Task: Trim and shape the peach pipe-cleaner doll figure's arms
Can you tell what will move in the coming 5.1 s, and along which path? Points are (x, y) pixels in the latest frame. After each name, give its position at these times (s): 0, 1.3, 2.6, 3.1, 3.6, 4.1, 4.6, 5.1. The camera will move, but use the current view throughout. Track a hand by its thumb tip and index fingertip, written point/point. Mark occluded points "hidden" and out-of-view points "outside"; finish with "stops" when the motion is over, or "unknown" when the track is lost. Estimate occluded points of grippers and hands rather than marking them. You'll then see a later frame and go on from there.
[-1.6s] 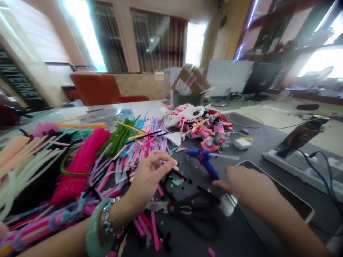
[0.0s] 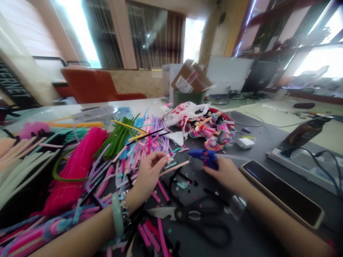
blue hot glue gun: (207, 156) (207, 163) (206, 163) (207, 157) (208, 155) (205, 153) stops
peach pipe cleaner piece: (169, 167) (170, 168) (172, 170) (171, 168) (170, 168) (170, 168) (177, 178) (179, 180)
left hand: (168, 156)/(168, 158) (169, 159)/(168, 164) (172, 161)/(170, 166) (170, 160)/(168, 164) (170, 160)/(169, 164) (170, 160)/(168, 166) (179, 169)/(178, 175) (180, 171)/(178, 177)
right hand: (205, 165)/(209, 166) (201, 175)/(198, 172) (200, 174)/(198, 171) (203, 166)/(205, 166) (204, 165)/(209, 160) (217, 191)/(222, 194) (183, 179)/(184, 176) (184, 180)/(184, 179)

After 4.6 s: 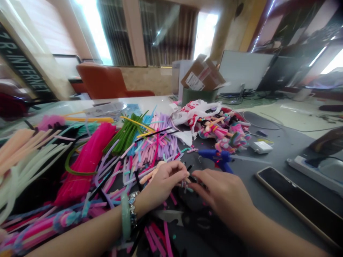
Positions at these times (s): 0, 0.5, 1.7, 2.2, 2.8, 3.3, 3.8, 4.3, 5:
peach pipe cleaner piece: (186, 181) (189, 183) (192, 184) (192, 185) stops
left hand: (189, 171)/(188, 178) (190, 174)/(187, 180) (192, 179)/(189, 186) (193, 181)/(190, 187) (193, 184)/(189, 189) (193, 185)/(189, 190) (192, 186)/(188, 190) stops
right hand: (193, 182)/(194, 179) (194, 184)/(194, 182) (195, 183)/(197, 183) (196, 184)/(196, 185) (195, 184)/(196, 184) (196, 184)/(196, 185) (197, 183)/(195, 188) stops

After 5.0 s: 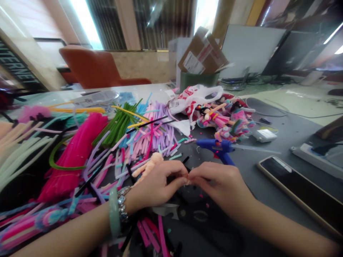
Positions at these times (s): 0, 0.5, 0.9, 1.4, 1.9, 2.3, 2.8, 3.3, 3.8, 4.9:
peach pipe cleaner piece: (188, 181) (188, 179) (190, 176) (192, 182) (193, 184) (192, 184) (190, 175) (188, 170) stops
left hand: (187, 180)/(183, 184) (187, 178)/(186, 182) (185, 175)/(189, 179) (181, 186)/(189, 186) (180, 187)/(189, 185) (181, 185)/(189, 187) (184, 178)/(187, 180) (181, 175)/(183, 175) stops
right hand: (193, 177)/(189, 183) (193, 177)/(190, 181) (196, 175)/(194, 177) (203, 182)/(199, 183) (204, 187)/(197, 187) (204, 181)/(194, 185) (201, 175)/(192, 176) (203, 173)/(195, 171) (205, 176)/(199, 180) (198, 181)/(195, 175)

